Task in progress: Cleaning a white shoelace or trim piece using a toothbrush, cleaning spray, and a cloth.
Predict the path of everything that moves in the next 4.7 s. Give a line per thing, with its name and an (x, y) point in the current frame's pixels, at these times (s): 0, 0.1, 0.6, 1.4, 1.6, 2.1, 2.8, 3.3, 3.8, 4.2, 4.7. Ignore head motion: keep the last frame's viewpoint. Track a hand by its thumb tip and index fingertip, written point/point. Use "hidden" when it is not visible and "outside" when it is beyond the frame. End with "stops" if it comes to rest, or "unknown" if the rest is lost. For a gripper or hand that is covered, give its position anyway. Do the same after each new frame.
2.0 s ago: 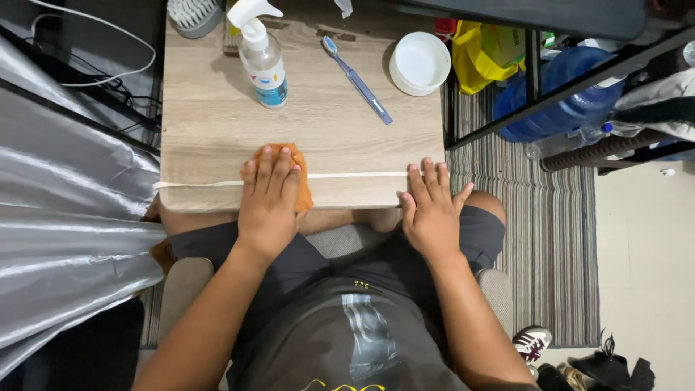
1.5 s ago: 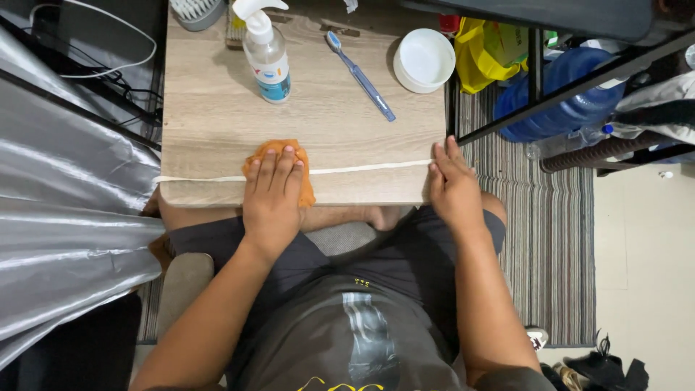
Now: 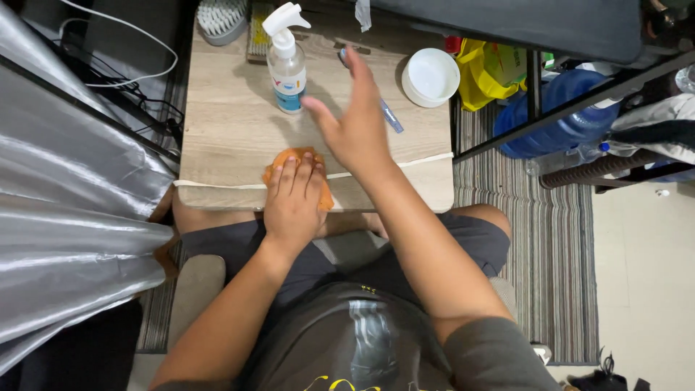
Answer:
clear spray bottle with blue label: (287, 67) (287, 67) (384, 139) (379, 244) (378, 241) (388, 240) (393, 236) (372, 149) (301, 71) stops
blue toothbrush: (372, 90) (372, 90) (372, 90) (372, 90) (372, 90) (372, 90) (372, 90) (372, 90) (372, 90) (371, 88) (399, 139)
right hand: (307, 101)/(349, 51) (281, 87)/(333, 25) (392, 143)/(419, 75) (365, 202)/(350, 196) (363, 199)/(348, 194) (376, 195)/(360, 190) (382, 194)/(367, 190) (370, 130)/(383, 97) (280, 78)/(322, 23) (372, 103)/(380, 92) (399, 154)/(405, 144)

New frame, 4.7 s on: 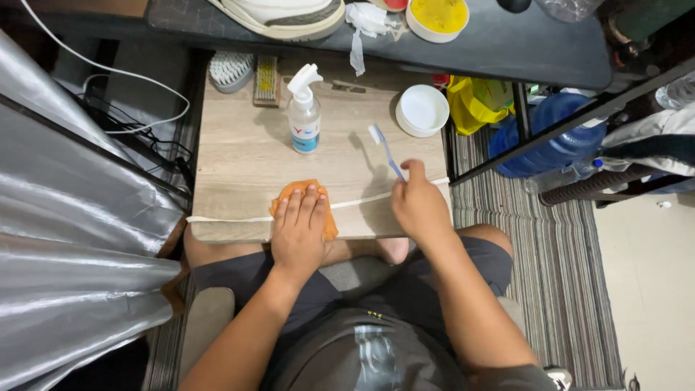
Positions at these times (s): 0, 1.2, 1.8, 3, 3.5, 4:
blue toothbrush: (395, 168) (409, 208) (405, 208) (394, 213) (414, 204) (418, 204)
orange cloth: (304, 209) (327, 206) stops
white shoelace: (335, 205) (355, 199) stops
left hand: (320, 217)/(326, 196) (342, 219)/(343, 193) (344, 224)/(345, 193) (341, 224)/(346, 193) (339, 223)/(347, 193) (339, 216)/(346, 193)
right hand: (396, 182)/(402, 172) (414, 221)/(422, 227) (407, 221)/(415, 227) (402, 221)/(413, 230) (417, 213)/(426, 222) (422, 210)/(432, 217)

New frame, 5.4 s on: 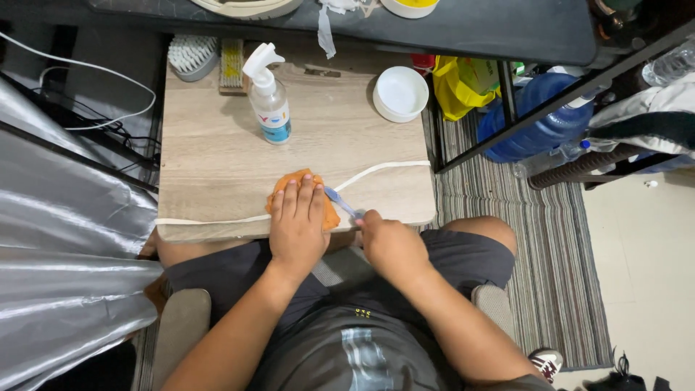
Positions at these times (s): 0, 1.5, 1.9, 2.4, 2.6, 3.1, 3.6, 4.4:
blue toothbrush: (356, 215) (382, 199) (356, 217) (371, 207) (371, 207) (373, 207) (350, 222) (360, 211)
orange cloth: (302, 200) (301, 200) (302, 200) (300, 200) (299, 199) (287, 201) stops
white shoelace: (337, 190) (332, 193) (339, 190) (327, 194) (327, 194) (320, 197) stops
left hand: (318, 217)/(320, 187) (318, 220)/(319, 186) (319, 221)/(320, 187) (341, 221)/(324, 200) (337, 220)/(319, 202) (324, 222)/(312, 210) (320, 237)/(311, 190) (309, 222)/(309, 188)
right hand: (366, 225)/(376, 229) (388, 208)/(400, 217) (364, 232)/(375, 237) (376, 220)/(389, 227) (376, 219)/(388, 227) (377, 216)/(390, 226) (359, 232)/(372, 239) (365, 223)/(378, 227)

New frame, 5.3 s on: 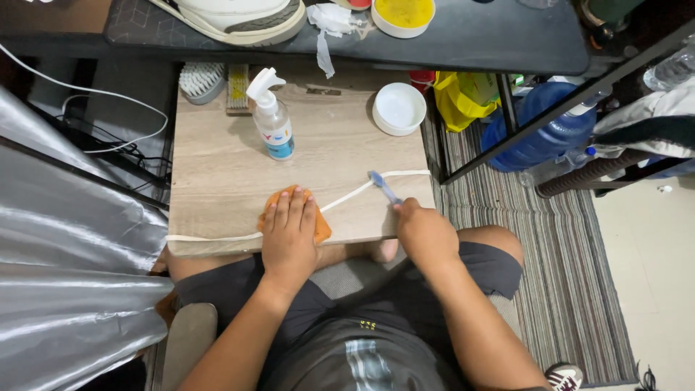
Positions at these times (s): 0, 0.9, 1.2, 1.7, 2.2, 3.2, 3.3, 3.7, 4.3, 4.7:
blue toothbrush: (395, 202) (354, 232) (395, 206) (375, 219) (355, 228) (402, 202) (406, 201) (366, 224) (361, 224) (360, 222)
left hand: (310, 226)/(313, 196) (314, 235)/(313, 199) (324, 230)/(313, 198) (315, 235)/(313, 198) (315, 234)/(313, 198) (315, 227)/(314, 198) (315, 226)/(313, 198) (314, 233)/(313, 198) stops
right hand: (396, 211)/(410, 220) (364, 241)/(373, 243) (401, 215)/(409, 223) (385, 229)/(392, 235) (367, 240)/(377, 243) (408, 211)/(416, 219) (408, 210)/(416, 219) (375, 231)/(384, 239) (371, 242)/(380, 245) (372, 233)/(379, 236)

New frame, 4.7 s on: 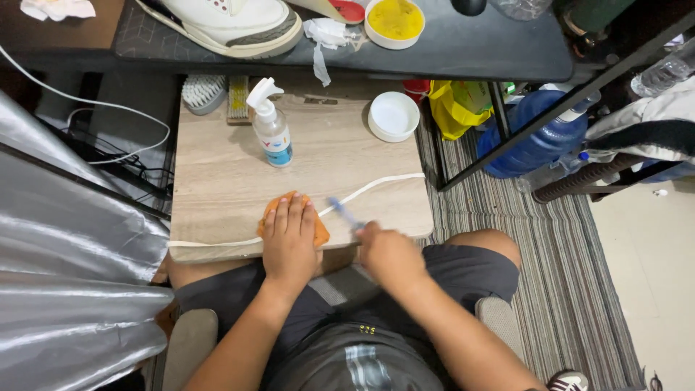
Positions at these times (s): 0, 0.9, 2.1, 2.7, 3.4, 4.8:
blue toothbrush: (357, 226) (352, 230) (375, 217) (390, 211) stops
right hand: (369, 236)/(376, 239) (356, 236)/(368, 245) (378, 225)/(391, 232) (398, 222)/(405, 228) (395, 219)/(403, 227) (386, 221)/(400, 228)

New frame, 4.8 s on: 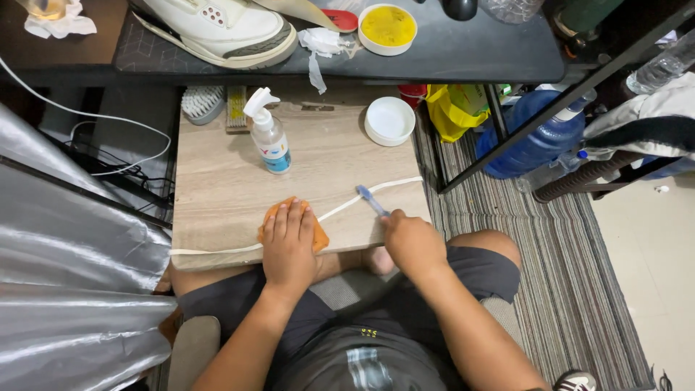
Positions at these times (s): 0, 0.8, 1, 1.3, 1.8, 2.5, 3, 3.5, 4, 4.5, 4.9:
blue toothbrush: (383, 215) (350, 235) (361, 230) (372, 219) (384, 212) (377, 213) (366, 163) (349, 154) stops
right hand: (385, 225)/(398, 231) (360, 244)/(372, 248) (367, 237)/(379, 244) (375, 226)/(387, 236) (385, 222)/(399, 229) (383, 220)/(396, 226) (379, 174)/(373, 161) (357, 164)/(357, 154) (355, 164)/(356, 166) (373, 187)/(373, 185) (364, 201)/(362, 200)

